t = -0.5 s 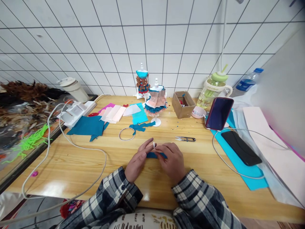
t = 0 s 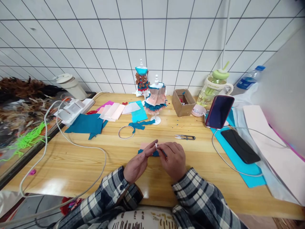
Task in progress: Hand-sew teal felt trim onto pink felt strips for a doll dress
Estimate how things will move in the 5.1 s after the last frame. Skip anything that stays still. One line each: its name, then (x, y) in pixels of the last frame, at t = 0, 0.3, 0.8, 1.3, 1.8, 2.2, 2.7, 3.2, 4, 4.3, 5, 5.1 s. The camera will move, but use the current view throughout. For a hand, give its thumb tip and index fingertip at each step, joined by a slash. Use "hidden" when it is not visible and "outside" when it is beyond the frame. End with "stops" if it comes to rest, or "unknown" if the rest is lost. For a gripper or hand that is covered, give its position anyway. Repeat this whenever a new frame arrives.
small white tape backing: (156, 145) (156, 146) (157, 146) (151, 147) (151, 147) (153, 148) (151, 150) (151, 151) (153, 149) stops
left hand: (145, 152)/(159, 147) (147, 154)/(158, 147) (154, 160)/(159, 148) (150, 149)/(152, 148) (148, 149)/(153, 148) (151, 151)/(155, 149) (149, 152)/(153, 151) (149, 153)/(155, 151) (152, 152)/(157, 150) stops
right hand: (159, 150)/(157, 149) (161, 148)/(158, 147) (159, 148)/(157, 148) (154, 151)/(149, 148) (155, 152)/(149, 147) (155, 152)/(152, 149) (154, 153)/(150, 151) (155, 152)/(151, 150) (156, 152)/(154, 152) (155, 151)/(154, 152) (155, 153)/(150, 150) (154, 153)/(151, 150)

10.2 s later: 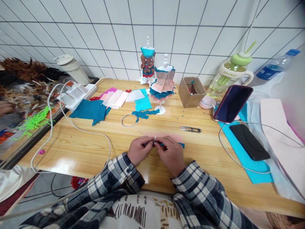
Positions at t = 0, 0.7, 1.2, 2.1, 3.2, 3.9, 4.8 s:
small white tape backing: (155, 138) (162, 136) hidden hidden hidden hidden hidden
left hand: (152, 142)/(157, 140) (152, 145)/(160, 145) (149, 146)/(157, 146) (150, 143)/(156, 142) (155, 143)/(155, 133) (160, 146)/(161, 141) (159, 148)/(163, 138)
right hand: (157, 143)/(155, 141) (166, 134)/(169, 138) (195, 85)/(190, 82) (159, 141)/(157, 138) (172, 142)/(168, 142) (168, 147)/(171, 127) (167, 149)/(165, 135)

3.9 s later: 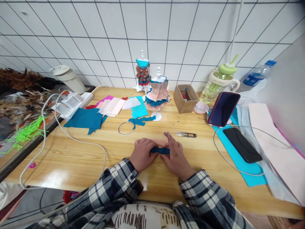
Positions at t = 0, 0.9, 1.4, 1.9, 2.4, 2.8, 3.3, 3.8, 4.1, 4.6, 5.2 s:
long teal felt strip: (160, 151) (156, 154) (155, 153) (155, 155) (154, 156) stops
left hand: (158, 153)/(158, 148) (156, 155)/(160, 145) (157, 155)/(161, 145) (155, 158)/(160, 150) (153, 160)/(156, 156) (154, 160)/(155, 155) (154, 158)/(156, 152) (154, 158)/(156, 154) (154, 158)/(156, 153) (154, 160)/(157, 154) (154, 157)/(156, 150)
right hand: (165, 154)/(167, 134) (164, 156)/(161, 143) (165, 156)/(162, 140) (165, 155)/(164, 143) (159, 156)/(159, 146) (160, 153)/(159, 146) (158, 154)/(160, 150) (160, 154)/(156, 155) (159, 155)/(156, 155) (159, 151)/(163, 152) (157, 150)/(157, 150)

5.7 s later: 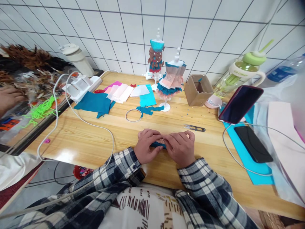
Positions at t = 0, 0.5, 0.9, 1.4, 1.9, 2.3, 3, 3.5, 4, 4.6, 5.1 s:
left hand: (163, 146)/(165, 139) (163, 144)/(164, 131) (163, 150)/(164, 145) (159, 144)/(162, 147) (161, 146)/(158, 143) (161, 147)/(158, 145) (160, 147)/(161, 147) stops

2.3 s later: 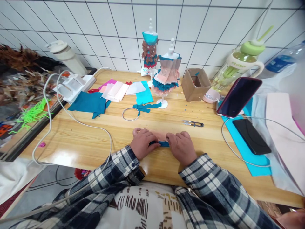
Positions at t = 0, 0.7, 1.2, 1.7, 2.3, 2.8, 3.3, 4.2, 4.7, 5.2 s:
right hand: (169, 139)/(167, 139) (164, 141)/(162, 142) (163, 141)/(162, 143) (163, 140)/(162, 141) (163, 139)/(162, 138) (162, 140)/(167, 138) (163, 147)/(164, 141) (173, 149)/(170, 143) (165, 148)/(164, 146) (164, 147)/(160, 142)

